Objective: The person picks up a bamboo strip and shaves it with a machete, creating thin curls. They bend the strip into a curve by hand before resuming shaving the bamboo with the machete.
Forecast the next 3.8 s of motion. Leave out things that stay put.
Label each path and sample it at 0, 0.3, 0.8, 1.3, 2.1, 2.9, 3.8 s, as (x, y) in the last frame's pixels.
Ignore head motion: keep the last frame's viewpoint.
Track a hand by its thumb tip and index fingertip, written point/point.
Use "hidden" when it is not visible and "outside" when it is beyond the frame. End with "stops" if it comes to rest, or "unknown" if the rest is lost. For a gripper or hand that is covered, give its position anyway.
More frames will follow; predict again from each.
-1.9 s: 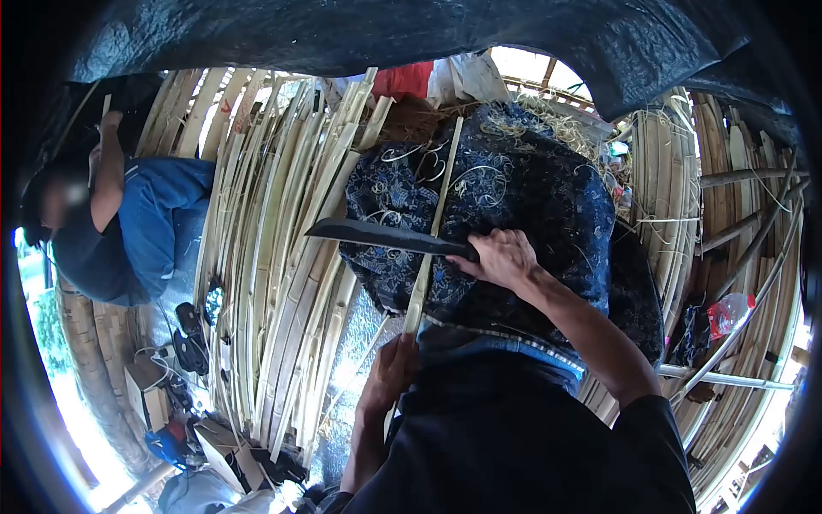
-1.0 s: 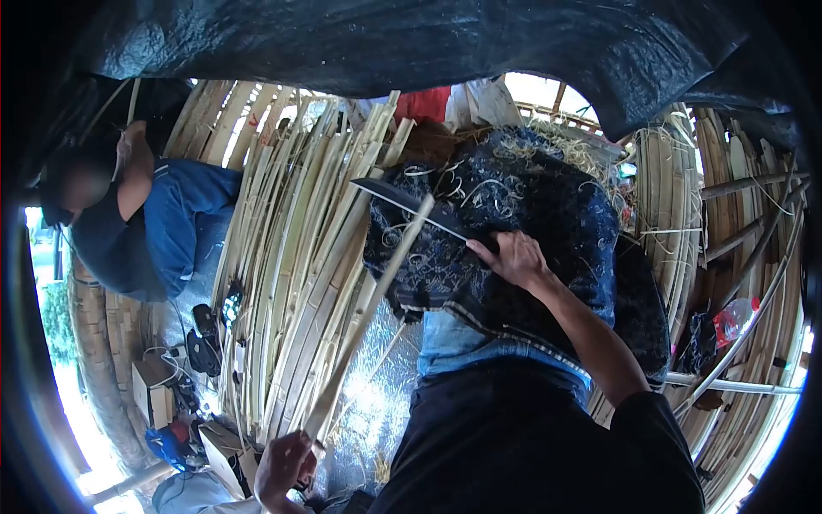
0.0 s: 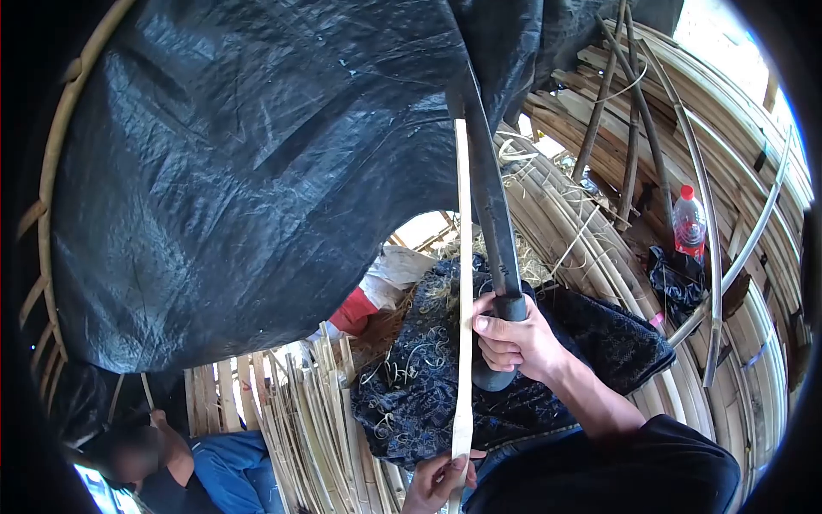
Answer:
thin bamboo strip: (465, 353) (467, 351) (463, 357) (463, 359) (466, 365) (449, 360) (401, 413)
machete with dark handle: (496, 231) (498, 233) (495, 246) (497, 255) (493, 261) (479, 263) (457, 289)
left hand: (456, 459)/(470, 456) (458, 447)/(454, 422) (463, 404)/(448, 377) (474, 407)/(449, 375) (467, 327)/(445, 261) (436, 205)/(447, 200) (400, 439)/(396, 436)
right hand: (478, 323)/(469, 321) (476, 323)/(473, 323) (473, 339)/(469, 338) (474, 349)/(469, 346) (474, 353)/(469, 357) (456, 371)/(454, 373) (467, 317)/(449, 330)

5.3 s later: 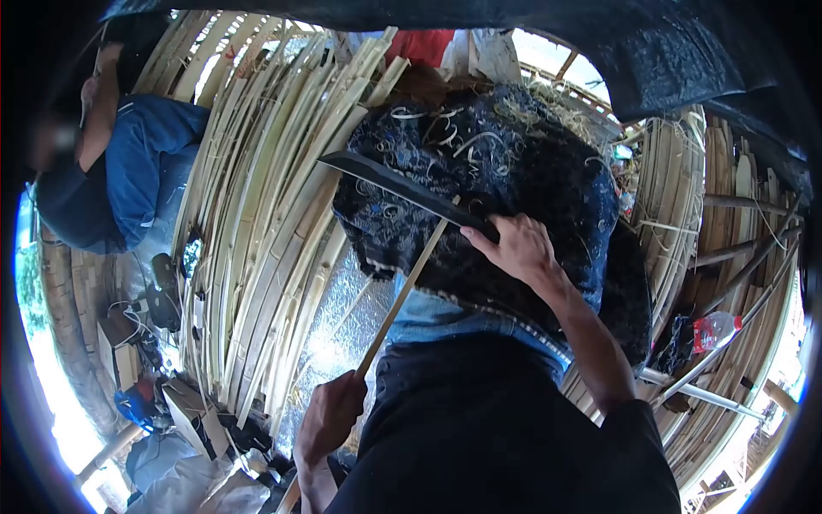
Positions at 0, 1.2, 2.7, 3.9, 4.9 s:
thin bamboo strip: (383, 332) (401, 326) (407, 299) (436, 231) (362, 290)
machete with dark handle: (426, 199) (416, 205) (414, 222) (425, 177) (464, 129)
left hand: (358, 380)/(360, 397) (395, 351)/(397, 363) (398, 319)/(396, 346) (428, 246)/(432, 273) (350, 325)/(353, 344)
right hand: (469, 234)/(496, 226) (452, 233)/(489, 236) (450, 252)/(482, 239) (458, 212)/(490, 219) (480, 198)/(476, 181)

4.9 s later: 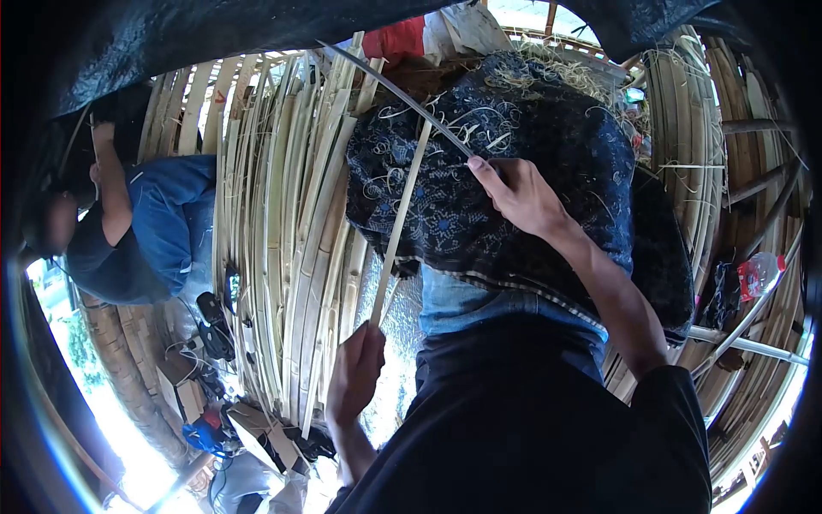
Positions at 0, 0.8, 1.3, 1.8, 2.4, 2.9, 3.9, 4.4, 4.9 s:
thin bamboo strip: (381, 293) (432, 272) (375, 339) (416, 244) (435, 256) (374, 330) (665, 162) (675, 210) (582, 277)
machete with dark handle: (430, 118) (422, 184) (431, 148) (461, 94) (419, 205) (426, 162) (488, 208) stops
left hand: (374, 328)/(382, 346) (430, 298)/(429, 303) (354, 388)/(358, 394) (412, 263)/(419, 290) (432, 274)/(442, 298) (357, 375)/(369, 400) (551, 297)/(538, 278) (561, 312)/(546, 288) (353, 313)/(355, 305)
right hand: (475, 179)/(468, 164) (459, 211)/(496, 207) (468, 188)/(500, 185) (506, 158)/(520, 188) (462, 227)/(501, 217) (477, 203)/(492, 185) unknown

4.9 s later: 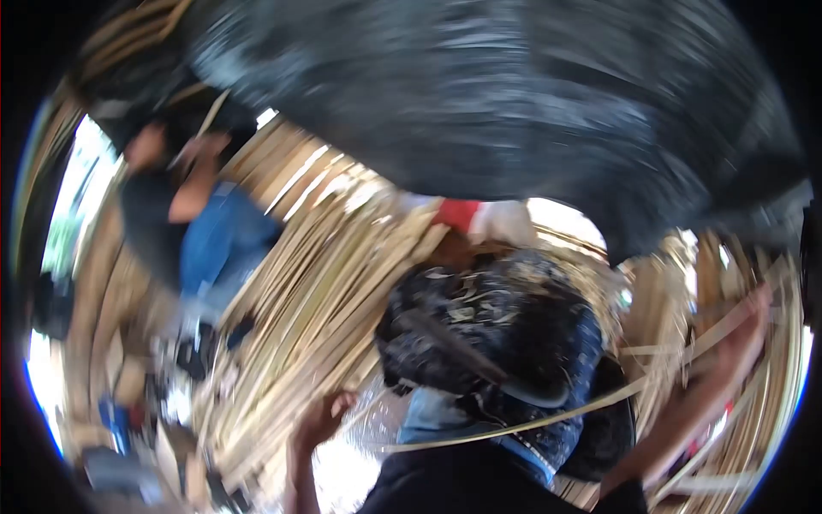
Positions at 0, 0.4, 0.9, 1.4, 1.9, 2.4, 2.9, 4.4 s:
thin bamboo strip: (539, 423) (495, 429) (465, 452) (469, 437) (444, 388) (528, 360) hidden (529, 166)
left hand: (353, 403)/(355, 398) (286, 389)/(290, 379) (306, 399)/(319, 393) (331, 420)/(332, 405) (278, 358)/(273, 354) (228, 347)/(228, 344) unknown
right hand: (756, 301)/(756, 287) (736, 330)/(739, 316) (729, 328)/(732, 315) (727, 338)/(731, 326) (726, 356)/(730, 345) (703, 359)/(705, 350) unknown

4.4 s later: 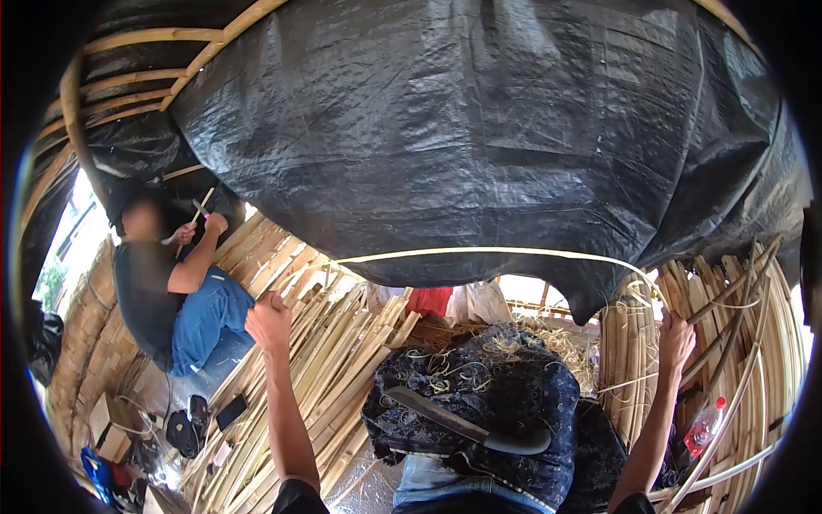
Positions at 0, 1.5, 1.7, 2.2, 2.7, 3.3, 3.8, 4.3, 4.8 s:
thin bamboo strip: (482, 249) (510, 295) (496, 299) (454, 370) (470, 291) (461, 342) (427, 387) (425, 350) (488, 354)
machete with dark handle: (465, 428) (465, 428) (465, 428) (465, 428) (465, 428) (465, 428) (460, 425) (541, 380) (580, 351)
left hand: (275, 293)/(277, 298) (276, 339)/(273, 342) (268, 349)/(268, 357) (265, 364)/(261, 355) (396, 385)/(378, 327) (432, 357)/(435, 341) (391, 416)/(397, 409) (409, 409)/(413, 417) (460, 387)/(489, 385)
right hand: (667, 310)/(669, 317) (662, 323)/(663, 329) (658, 320)/(660, 325) (699, 326)/(697, 314) (721, 324)/(721, 313) (643, 359)/(659, 333) (490, 444)/(490, 414) (561, 424)/(563, 410) (569, 419)/(577, 392)

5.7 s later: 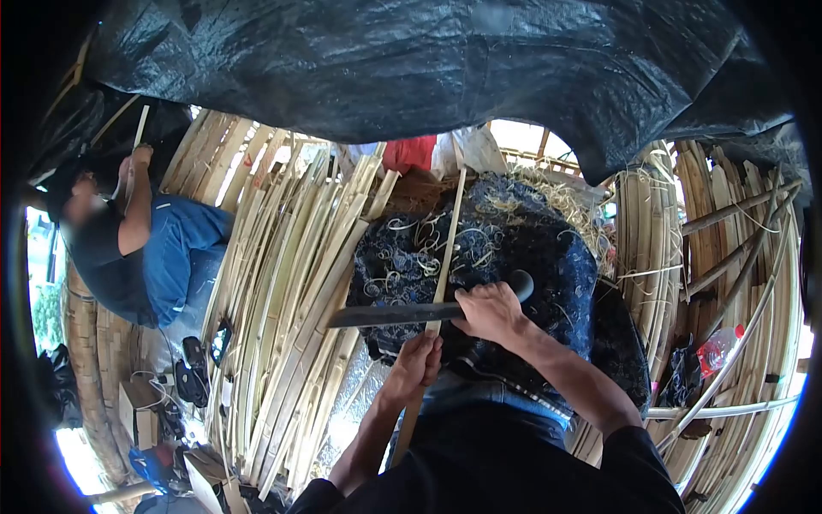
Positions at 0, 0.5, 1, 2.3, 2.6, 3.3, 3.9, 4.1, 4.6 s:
thin bamboo strip: (437, 302) (432, 307) (405, 362) (379, 390) (428, 333) (425, 357) (365, 434) (358, 422) (409, 334)
machete with dark handle: (424, 312) (410, 324) (411, 313) (408, 305) (404, 303) (397, 319) (408, 273) (408, 273) (402, 283)
left hand: (432, 331)/(439, 348) (427, 330)/(435, 354) (402, 388)/(410, 410) (372, 435)/(372, 449) (426, 369)/(428, 374) (424, 382)/(419, 383) (351, 492)/(349, 501) (346, 462)/(348, 474) (407, 362)/(411, 380)
right hand: (461, 318)/(471, 305) (458, 329)/(468, 315) (460, 324)/(468, 312) (456, 317)/(467, 307) (452, 316)/(463, 308) (459, 323)/(462, 314) (459, 298)/(468, 296) (459, 298)/(473, 294) (454, 314)/(466, 300)

